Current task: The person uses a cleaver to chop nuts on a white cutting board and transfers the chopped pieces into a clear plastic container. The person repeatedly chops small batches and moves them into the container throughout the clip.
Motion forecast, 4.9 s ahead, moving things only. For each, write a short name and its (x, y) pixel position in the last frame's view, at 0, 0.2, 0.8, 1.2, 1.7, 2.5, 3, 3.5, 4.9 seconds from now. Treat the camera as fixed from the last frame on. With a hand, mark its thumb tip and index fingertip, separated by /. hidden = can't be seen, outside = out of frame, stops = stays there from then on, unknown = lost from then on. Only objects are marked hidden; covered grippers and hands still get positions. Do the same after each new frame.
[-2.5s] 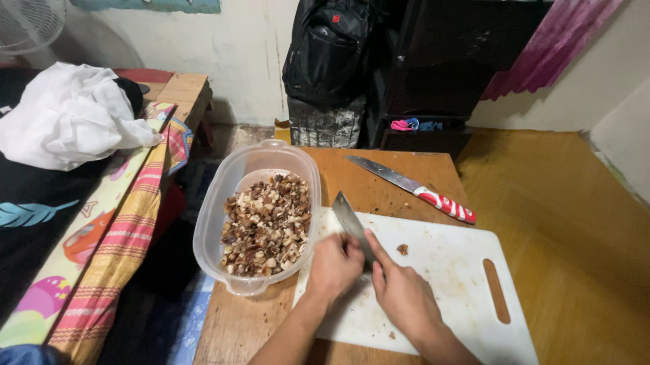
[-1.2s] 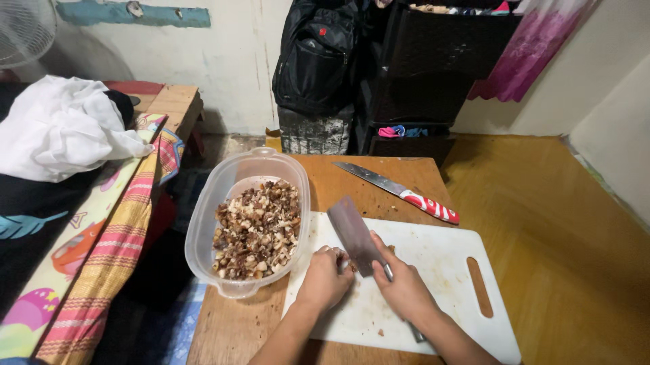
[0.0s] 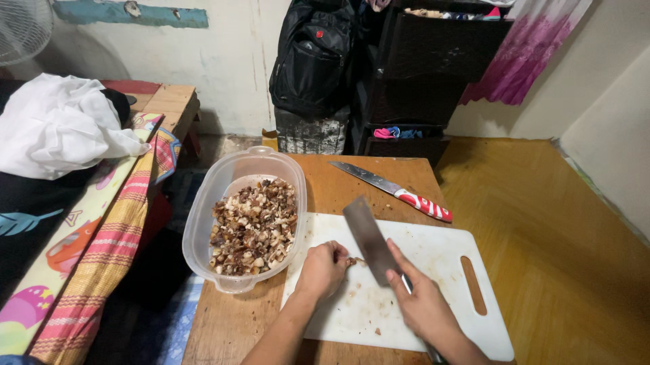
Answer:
steel cleaver: (376, 248) (359, 254) (349, 242) (346, 235) (331, 215) (366, 236) (360, 239) (395, 239) (406, 242)
small batch of brown nut pieces: (351, 262) hidden hidden hidden hidden hidden hidden hidden (384, 249)
left hand: (347, 258)/(345, 257) (349, 261)/(342, 262) (350, 264)/(340, 264) (342, 244)/(341, 245) (370, 175)/(371, 169) (358, 186)/(356, 188) (350, 258)/(345, 253) (341, 247)/(343, 251) (384, 254)/(380, 252)
right hand: (382, 267)/(385, 232) (376, 283)/(374, 250) (367, 276)/(363, 242) (365, 272)/(362, 237) (365, 272)/(361, 245) (369, 260)/(371, 230) (375, 267)/(376, 232) (401, 260)/(412, 233) (412, 267)/(421, 235)

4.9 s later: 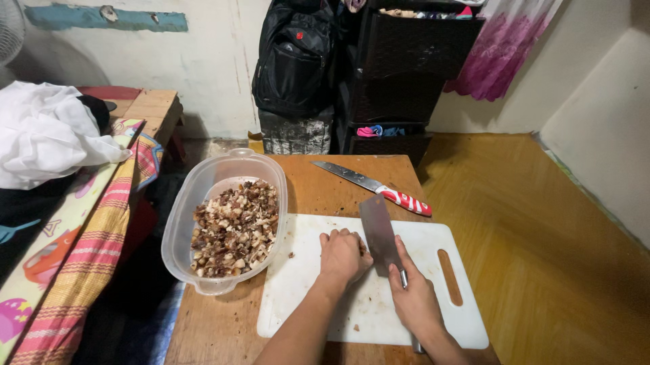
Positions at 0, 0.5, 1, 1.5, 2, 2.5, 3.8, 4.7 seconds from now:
steel cleaver: (382, 241) (367, 242) (365, 244) (358, 248) (356, 252) (352, 252) (336, 230) (313, 218)
small batch of brown nut pieces: (364, 249) (344, 247) (342, 256) (334, 251) (338, 254) hidden hidden hidden
left hand: (364, 253)/(360, 252) (349, 253)/(345, 252) (347, 265)/(344, 260) (341, 256)/(340, 254) (344, 261)/(340, 255) (342, 261)/(340, 259) (320, 225)/(324, 222) (346, 177)/(347, 168)
right hand: (388, 266)/(397, 234) (379, 272)/(383, 239) (379, 274)/(381, 241) (373, 279)/(373, 246) (371, 281)/(370, 248) (368, 279)/(364, 245) (354, 265)/(351, 230) (352, 278)/(340, 243)

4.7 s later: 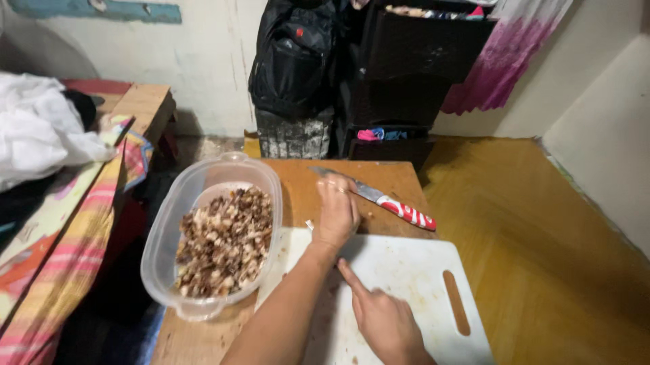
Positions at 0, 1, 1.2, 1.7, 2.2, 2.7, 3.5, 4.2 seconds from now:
steel cleaver: (314, 231) (385, 263) (358, 271) (305, 252) (311, 241) (322, 253) (301, 224) (390, 182)
small batch of brown nut pieces: hidden (331, 280) (331, 272) (281, 252) hidden hidden hidden hidden
left hand: (351, 188)/(353, 179) (331, 294)/(326, 249) (336, 292)/(332, 261) (298, 254)/(292, 244) (242, 245)/(232, 221) (256, 239)/(232, 202) (251, 217)/(252, 199) (219, 236)/(212, 234)
right hand: (355, 298)/(343, 259) (393, 286)/(403, 258) (370, 297)/(377, 266) (315, 284)/(325, 245) (313, 265)/(332, 237) (323, 277)/(340, 252) (277, 249)/(289, 252) (402, 210)/(406, 196)

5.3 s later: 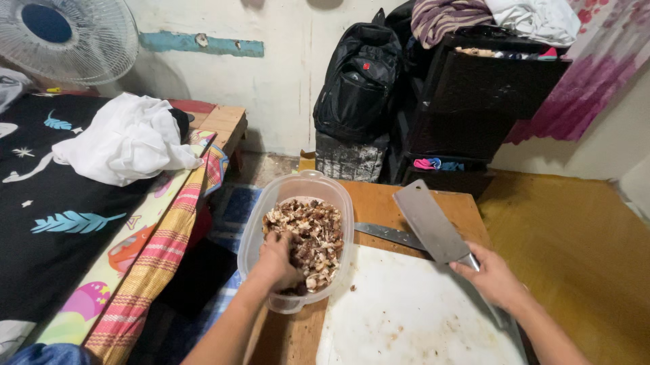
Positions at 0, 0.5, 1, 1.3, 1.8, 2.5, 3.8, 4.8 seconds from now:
steel cleaver: (434, 227) (426, 247) (424, 250) (433, 243) (426, 251) (421, 251) (441, 248) (451, 250)
left hand: (301, 279)/(288, 233) (292, 275)/(291, 265) (292, 263)/(289, 258) (297, 240)/(301, 237) (290, 257)/(285, 254) (316, 283)/(309, 273) (308, 257)/(308, 256) (300, 256)/(303, 257)
right hand: (453, 266)/(452, 249) (447, 288)/(452, 264) (440, 294)/(443, 271) (443, 291)/(442, 271) (436, 294)/(433, 277) (429, 292)/(429, 276) (443, 287)/(440, 278) (450, 288)/(446, 277)

